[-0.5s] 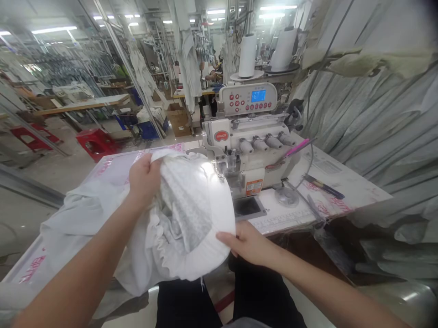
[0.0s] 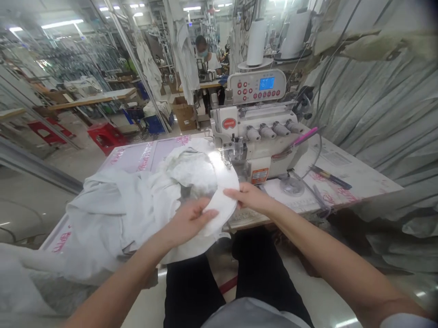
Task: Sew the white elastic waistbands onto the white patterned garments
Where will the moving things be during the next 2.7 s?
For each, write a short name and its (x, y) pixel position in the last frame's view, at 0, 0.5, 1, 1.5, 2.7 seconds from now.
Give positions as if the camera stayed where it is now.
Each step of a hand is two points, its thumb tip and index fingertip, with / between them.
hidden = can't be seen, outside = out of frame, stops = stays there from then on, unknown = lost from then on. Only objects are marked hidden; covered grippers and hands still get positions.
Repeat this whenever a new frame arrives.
white patterned garment with elastic waistband: (154, 202) (164, 231) (158, 237) (166, 213) (119, 204)
left hand: (219, 215)/(219, 221) outside (191, 211)/(185, 226) (179, 175)/(172, 188) (195, 181)/(191, 181)
right hand: (221, 192)/(230, 204) (223, 307)/outside (228, 304)/(247, 323) (227, 240)/(240, 259) (325, 178)/(321, 176)

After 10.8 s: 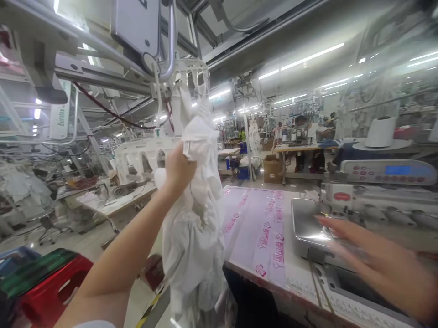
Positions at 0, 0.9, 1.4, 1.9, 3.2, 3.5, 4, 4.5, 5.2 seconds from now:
white patterned garment with elastic waistband: (195, 210) (235, 222) (255, 228) (262, 238) (288, 239) (274, 221) (276, 231) (269, 254) (274, 244)

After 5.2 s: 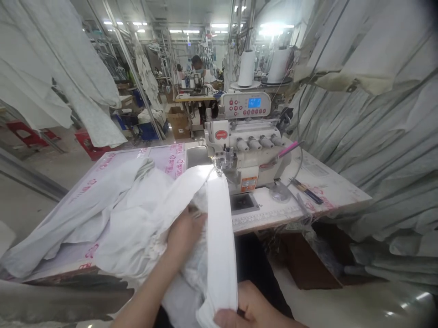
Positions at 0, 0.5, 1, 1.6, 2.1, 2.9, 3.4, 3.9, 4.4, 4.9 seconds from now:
white patterned garment with elastic waistband: (154, 228) (166, 224) (168, 211) (154, 197) (158, 226) (154, 227) (159, 210) (148, 205) (158, 222) (162, 224)
right hand: (217, 317)/(230, 325) (210, 302)/(230, 306) (217, 251)/(230, 262) (214, 199)/(224, 211) (215, 312)/(226, 326) (218, 279)/(222, 293) (216, 215)/(216, 225) (216, 198)/(220, 207) (215, 291)/(229, 308) (218, 279)/(230, 299)

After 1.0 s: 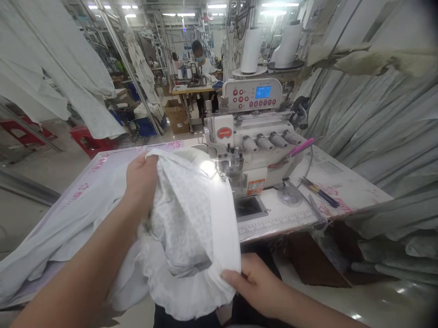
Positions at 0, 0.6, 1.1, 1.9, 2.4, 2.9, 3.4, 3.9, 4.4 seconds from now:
white patterned garment with elastic waistband: (164, 228) (146, 214) (154, 245) (148, 251) (153, 230) (139, 225) (153, 242) (157, 245) (151, 238)
left hand: (156, 154)/(161, 159) (213, 229)/(213, 228) outside (165, 208)/(171, 213) (168, 160)/(163, 174) (219, 248)/(221, 253) (209, 253)/(212, 250) (177, 213)/(169, 228) (180, 172)/(161, 188)
right hand: (224, 275)/(239, 286) (219, 213)/(230, 224) outside (228, 318)/outside (222, 234)/(222, 242) (221, 212)/(225, 219) outside (227, 316)/outside (222, 247)/(235, 263)

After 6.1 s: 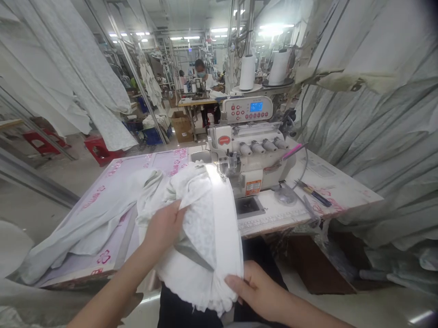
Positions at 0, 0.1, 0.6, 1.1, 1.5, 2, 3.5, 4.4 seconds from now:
white patterned garment with elastic waistband: (174, 228) (172, 224) (165, 207) (177, 232) (177, 230) (176, 230) (166, 203) (180, 227)
left hand: (185, 206)/(183, 217) (184, 198)/(180, 209) (205, 191)/(204, 193) outside (230, 307)/(235, 307) (187, 212)/(186, 222) (187, 221)/(184, 214) (218, 279)/(214, 302)
right hand: (227, 277)/(239, 299) (227, 263)/(238, 282) (221, 205)/(230, 217) (220, 279)/(233, 295) (224, 298)/(235, 318) (224, 284)/(236, 308) (218, 201)/(224, 214) (224, 290)/(232, 319)

